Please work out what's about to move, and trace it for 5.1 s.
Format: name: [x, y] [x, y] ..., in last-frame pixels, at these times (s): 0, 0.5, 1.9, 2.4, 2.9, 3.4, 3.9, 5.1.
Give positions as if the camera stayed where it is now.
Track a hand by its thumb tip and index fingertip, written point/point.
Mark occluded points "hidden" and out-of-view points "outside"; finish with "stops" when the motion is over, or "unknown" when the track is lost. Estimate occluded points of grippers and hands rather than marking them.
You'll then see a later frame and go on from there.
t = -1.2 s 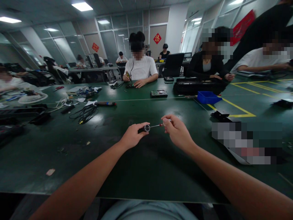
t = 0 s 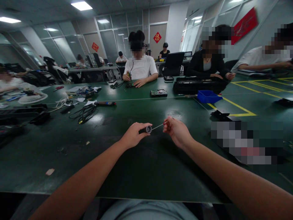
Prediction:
right hand: [167, 115]/[165, 121] [166, 117]/[164, 119] [165, 121]/[163, 121] [168, 116]/[166, 122] [167, 117]/[165, 120] [167, 118]/[164, 121] [163, 122]/[161, 122] [163, 122]/[162, 122]

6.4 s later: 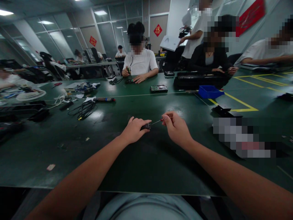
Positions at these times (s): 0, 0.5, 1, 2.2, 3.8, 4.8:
black cylindrical connector with metal ring: [146, 126] [144, 123] [145, 124] [95, 112] hidden hidden
left hand: [148, 130]/[151, 121] [147, 126]/[148, 119] [150, 126]/[149, 122] [96, 107]/[96, 105] unknown

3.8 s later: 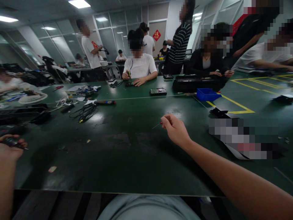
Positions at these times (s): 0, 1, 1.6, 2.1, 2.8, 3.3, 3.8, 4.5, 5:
black cylindrical connector with metal ring: hidden hidden [104, 123] [147, 125] [146, 129] stops

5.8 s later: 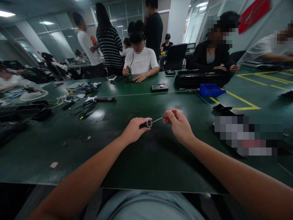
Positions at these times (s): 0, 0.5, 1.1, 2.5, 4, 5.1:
right hand: [167, 110]/[165, 113] [161, 116]/[166, 121] [166, 113]/[159, 118] [167, 111]/[164, 115] [161, 119]/[159, 120] [163, 116]/[160, 115]

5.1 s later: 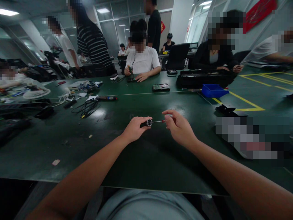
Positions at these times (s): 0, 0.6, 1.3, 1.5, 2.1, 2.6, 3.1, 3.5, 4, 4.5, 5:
black cylindrical connector with metal ring: [147, 123] [146, 122] [147, 122] [148, 122] [148, 124] [148, 125] [148, 125] [148, 125] [140, 114] [150, 124] [153, 125]
small red-handled screwdriver: [164, 121] [163, 119] [164, 117] [166, 117] [165, 117] [164, 118] [164, 118] [163, 119] [166, 117] [168, 115] [169, 115]
left hand: [150, 127]/[152, 119] [149, 126]/[152, 118] [150, 126]/[153, 118] [149, 125]/[154, 118] [149, 127]/[154, 120] [149, 127]/[154, 120] [149, 128]/[153, 121] [150, 128]/[153, 121] [144, 114]/[145, 112] [155, 128]/[154, 125] [157, 129]/[155, 127]
right hand: [166, 116]/[162, 115] [164, 117]/[164, 114] [168, 111]/[165, 115] [171, 109]/[169, 115] [167, 112]/[165, 114] [165, 115]/[164, 116] [165, 115]/[164, 116] [164, 116]/[162, 118] [167, 114]/[165, 116] [170, 112]/[168, 113] [170, 112]/[168, 113]

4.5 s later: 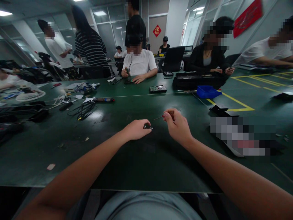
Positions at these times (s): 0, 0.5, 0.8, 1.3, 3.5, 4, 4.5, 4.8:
black cylindrical connector with metal ring: [146, 126] [149, 126] [144, 123] [126, 116] hidden hidden [19, 134] [55, 121]
left hand: [151, 130]/[151, 127] [153, 130]/[151, 128] [152, 125]/[149, 126] [130, 110]/[133, 111] unknown

